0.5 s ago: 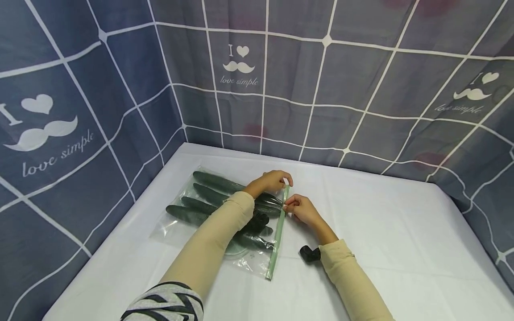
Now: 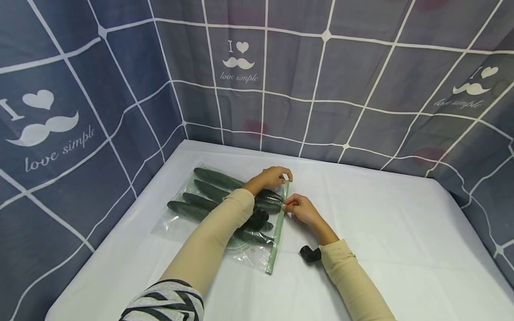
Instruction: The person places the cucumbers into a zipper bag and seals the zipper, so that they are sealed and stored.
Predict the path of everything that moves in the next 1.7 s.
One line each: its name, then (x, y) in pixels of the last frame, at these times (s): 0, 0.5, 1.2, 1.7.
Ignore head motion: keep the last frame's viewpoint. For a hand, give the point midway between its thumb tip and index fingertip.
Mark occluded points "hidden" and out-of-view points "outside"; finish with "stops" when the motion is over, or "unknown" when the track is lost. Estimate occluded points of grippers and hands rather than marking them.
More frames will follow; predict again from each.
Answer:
right hand: (283, 207) (282, 216) (283, 230) unknown

